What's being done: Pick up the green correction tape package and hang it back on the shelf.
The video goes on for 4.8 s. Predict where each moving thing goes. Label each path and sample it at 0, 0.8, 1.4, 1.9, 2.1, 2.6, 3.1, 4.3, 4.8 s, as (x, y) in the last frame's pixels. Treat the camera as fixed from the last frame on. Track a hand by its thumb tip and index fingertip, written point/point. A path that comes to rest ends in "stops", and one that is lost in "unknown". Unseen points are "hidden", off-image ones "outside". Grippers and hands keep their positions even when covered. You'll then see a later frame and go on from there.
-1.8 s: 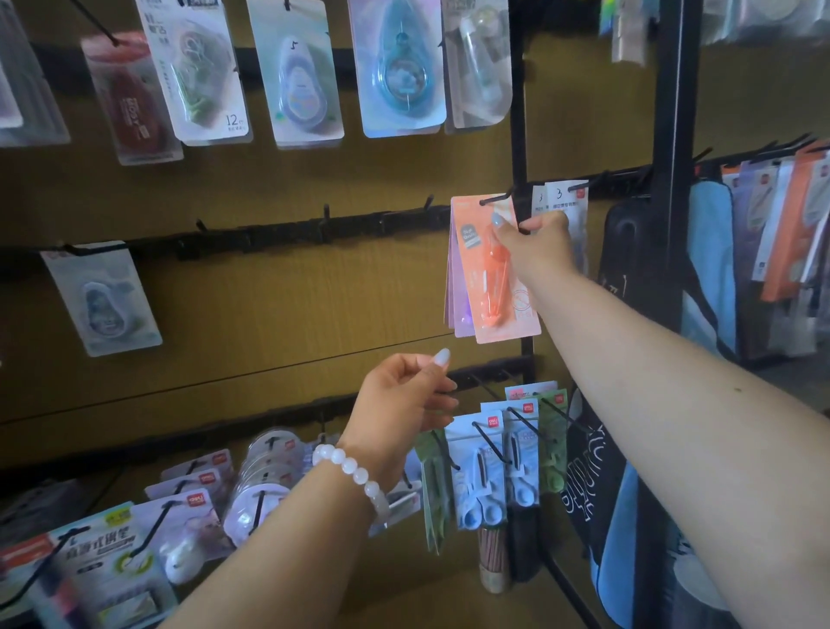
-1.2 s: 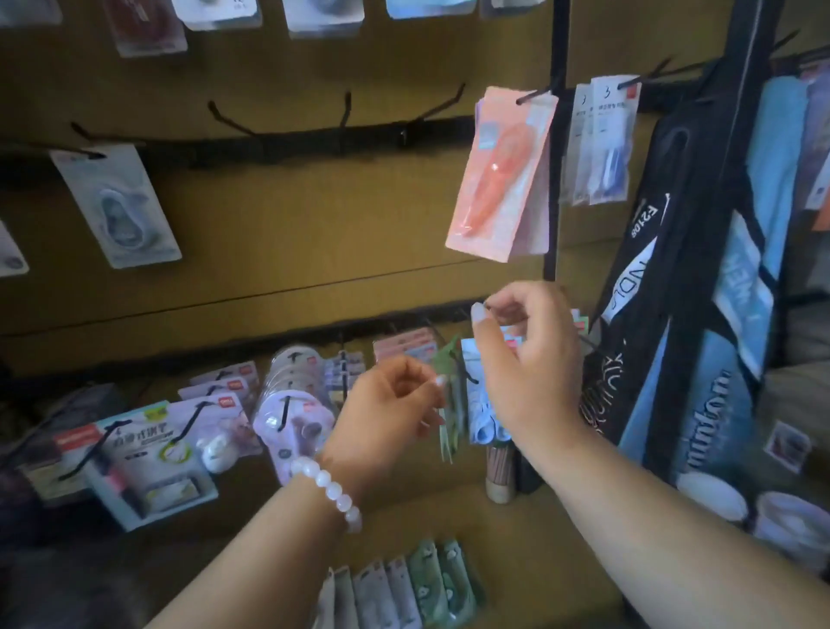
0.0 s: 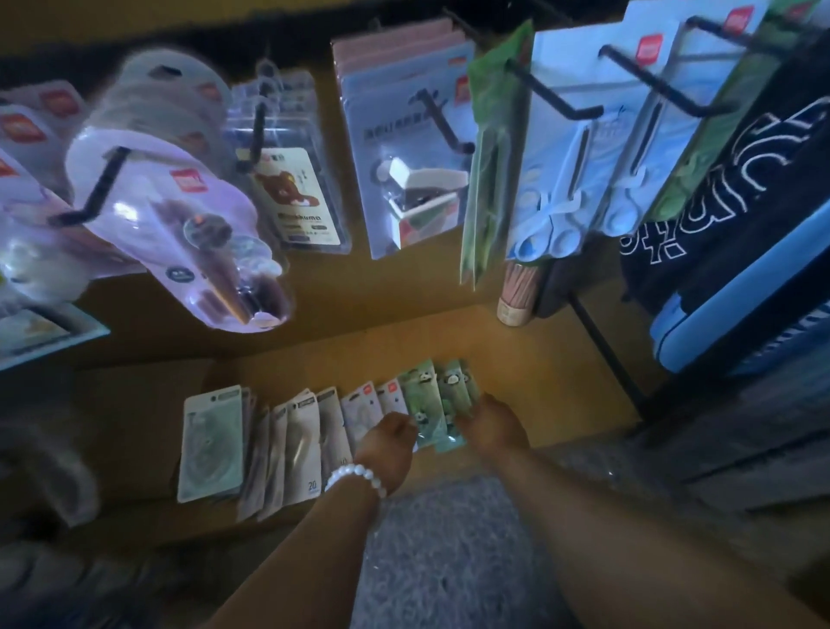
green panda correction tape package: hidden (448, 444) (448, 444) (448, 444) (448, 444) (452, 400) (453, 401) (428, 393) (435, 404)
green panda correction tape package: (423, 403) (415, 394) (406, 405) (384, 423) (383, 421) (370, 379) (362, 394) (366, 384) (341, 381)
green panda correction tape package: (454, 399) (442, 378) (446, 397) (439, 406) (443, 375) (404, 415) (400, 431) (399, 431) (390, 437)
left hand: (408, 421)/(412, 421) (408, 422)/(411, 416) (410, 385)/(398, 404) (378, 397)/(365, 416) (378, 392)/(372, 414) (411, 390)/(395, 399) (400, 402)/(379, 415) (405, 392)/(385, 406) (424, 404)/(397, 390)
right hand: (453, 415)/(470, 417) (448, 382)/(449, 382) (450, 371)/(452, 378) (470, 397)/(469, 400) (474, 369)/(474, 371) (458, 386)/(476, 389) (446, 414)/(480, 393) (421, 402)/(445, 391) (420, 413)/(431, 394)

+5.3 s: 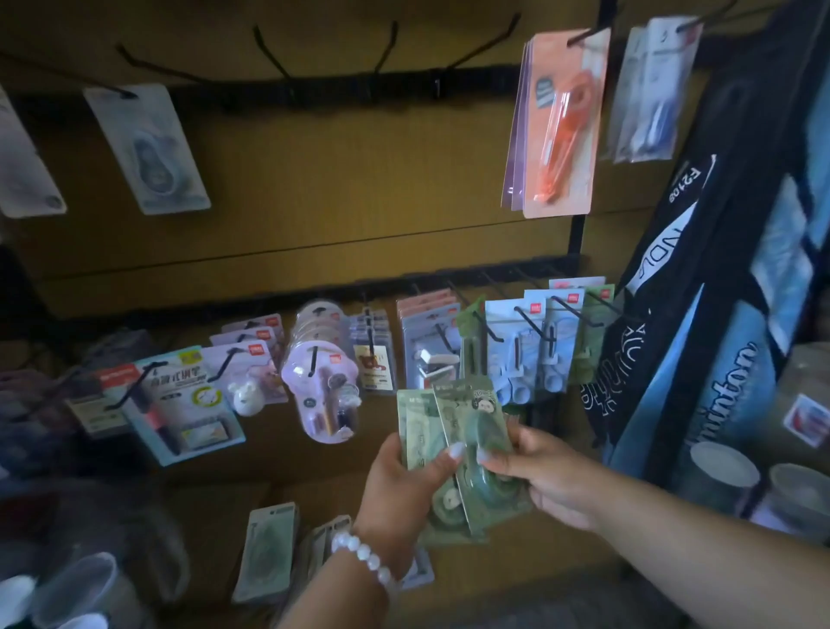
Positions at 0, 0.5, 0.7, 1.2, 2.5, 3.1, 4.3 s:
green panda correction tape package: (482, 451) (507, 245) (533, 142) (515, 104) (482, 118) (445, 126) (445, 126)
green panda correction tape package: (405, 421) (383, 231) (376, 172) (365, 177) (347, 195) (462, 223) (512, 111)
green panda correction tape package: (438, 473) (431, 291) (430, 245) (424, 244) (405, 263) (419, 260) (417, 255)
left hand: (464, 453)/(446, 436) (455, 258)/(435, 251) (459, 197)/(435, 196) (443, 193)/(423, 194) (415, 210)/(402, 211) (418, 210)/(418, 217) (414, 194)/(419, 192)
right hand: (474, 463)/(465, 443) (520, 231)/(500, 234) (544, 119)/(537, 120) (525, 67)/(518, 82) (496, 81)/(499, 102) (476, 141)/(484, 161) (533, 22)/(544, 35)

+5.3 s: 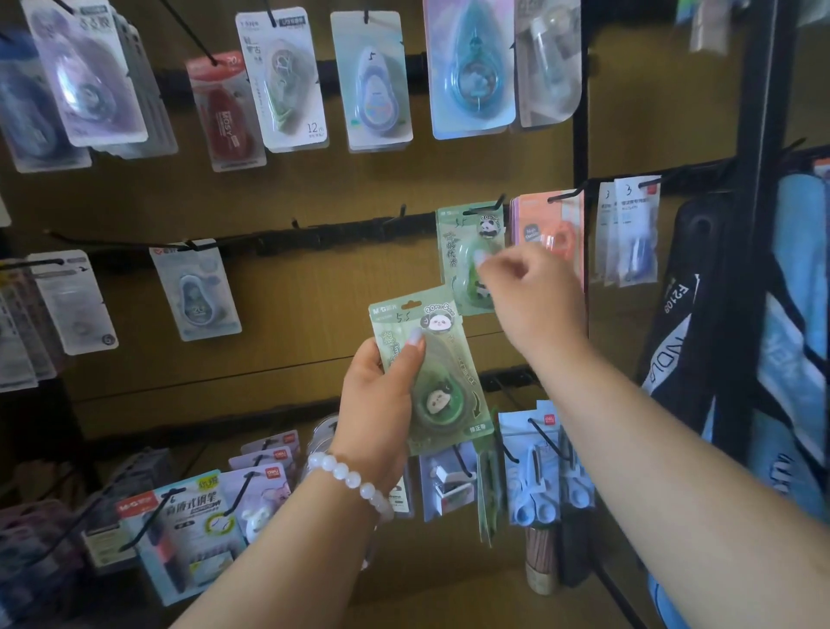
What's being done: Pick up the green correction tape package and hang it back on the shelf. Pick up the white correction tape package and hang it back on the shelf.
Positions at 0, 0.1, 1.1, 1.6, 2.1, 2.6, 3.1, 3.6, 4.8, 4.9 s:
green panda correction tape package: (431, 371) (436, 367) (509, 260) (491, 266) stops
left hand: (423, 333)/(427, 332) (426, 328)/(433, 329) (404, 361)/(423, 374) (395, 367)/(413, 380) (399, 398)/(411, 417) (395, 594)/(393, 618) outside outside outside outside
right hand: (482, 251)/(485, 264) (460, 295)/(462, 308) (538, 203)/(532, 212) (522, 220)/(518, 226) (484, 305)/(493, 298) (417, 591)/(423, 592) outside outside outside outside

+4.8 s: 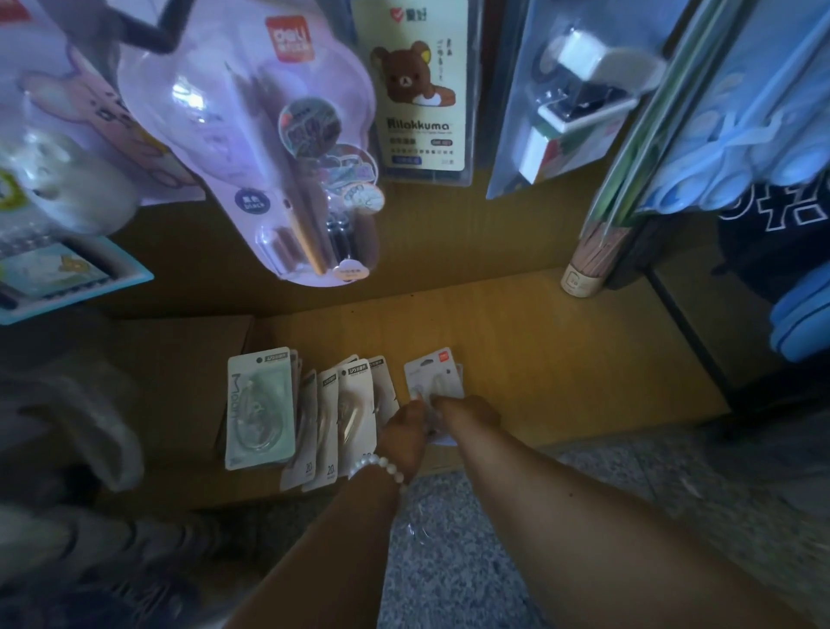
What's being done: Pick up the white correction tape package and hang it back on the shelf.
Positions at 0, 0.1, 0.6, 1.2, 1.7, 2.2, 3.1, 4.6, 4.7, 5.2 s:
white correction tape package: (436, 386) (435, 386) (431, 396) (453, 390) (499, 358) (629, 358) hidden hidden hidden hidden
white correction tape package: hidden hidden (439, 441) (471, 440) (469, 382) (523, 382) hidden hidden hidden hidden
left hand: (418, 387)/(434, 409) (413, 384)/(430, 404) (403, 375)/(417, 402) (447, 402)/(445, 415) (514, 368)/(490, 386) (637, 417)/(582, 359) unknown
right hand: (426, 392)/(442, 418) (429, 390)/(449, 411) (428, 383)/(452, 413) (452, 387)/(464, 403) (495, 345)/(498, 348) (605, 345)/(586, 314) unknown

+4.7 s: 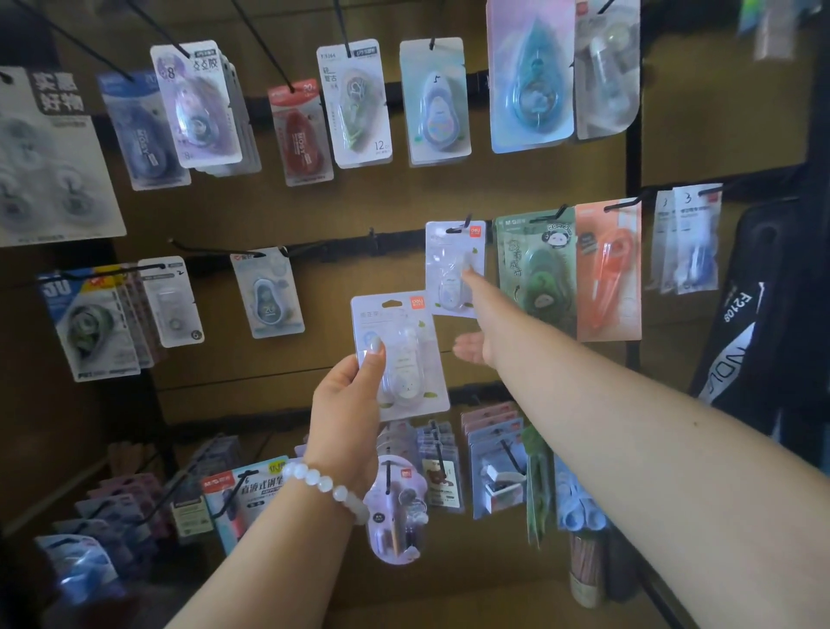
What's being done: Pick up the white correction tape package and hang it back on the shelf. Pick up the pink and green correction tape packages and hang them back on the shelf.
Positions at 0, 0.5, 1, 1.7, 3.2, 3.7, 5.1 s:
white correction tape package: (399, 355) (469, 278) (474, 271) (456, 271) (460, 306) stops
left hand: (380, 343)/(401, 348) (450, 258)/(470, 280) (455, 251)/(463, 273) (437, 267)/(428, 287) outside outside outside
right hand: (462, 261)/(464, 308) (508, 254)/(495, 277) (512, 242)/(501, 261) (492, 250)/(496, 284) (412, 593)/(438, 626) outside outside

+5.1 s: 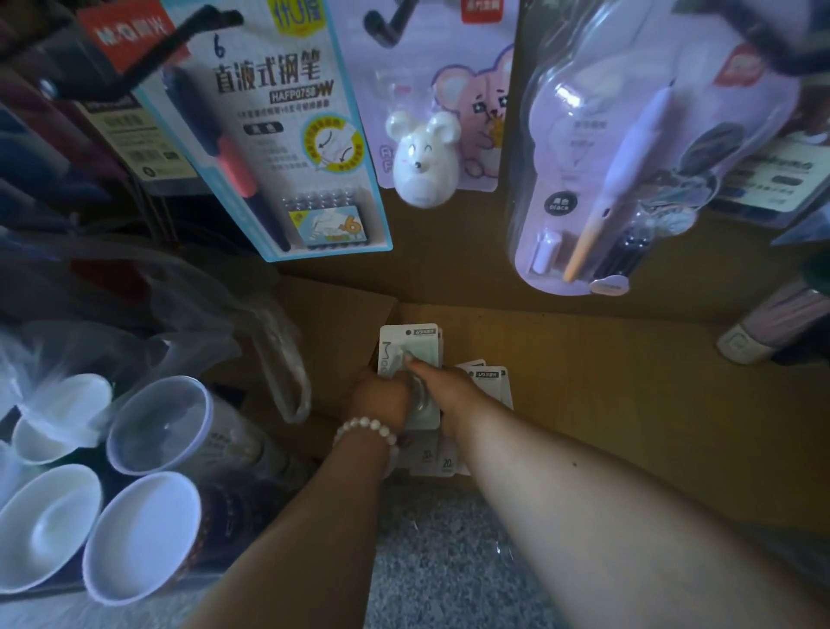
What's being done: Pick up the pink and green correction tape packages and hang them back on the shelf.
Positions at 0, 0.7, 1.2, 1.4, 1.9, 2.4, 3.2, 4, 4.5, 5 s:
mint green Moon correction tape package: (410, 374) (526, 422) outside hidden hidden hidden hidden hidden hidden hidden
pink Moon correction tape package: (440, 350) (428, 356) (434, 415) (421, 468) hidden hidden hidden hidden hidden hidden
lavender Moon correction tape package: hidden hidden (415, 393) (397, 438) hidden hidden hidden hidden hidden hidden
left hand: (405, 361)/(389, 375) (512, 368)/(493, 359) (510, 422)/(498, 399) (500, 427)/(522, 390) unknown
right hand: (388, 350)/(403, 369) (479, 341)/(469, 361) (511, 389)/(531, 407) (538, 393)/(530, 414) unknown

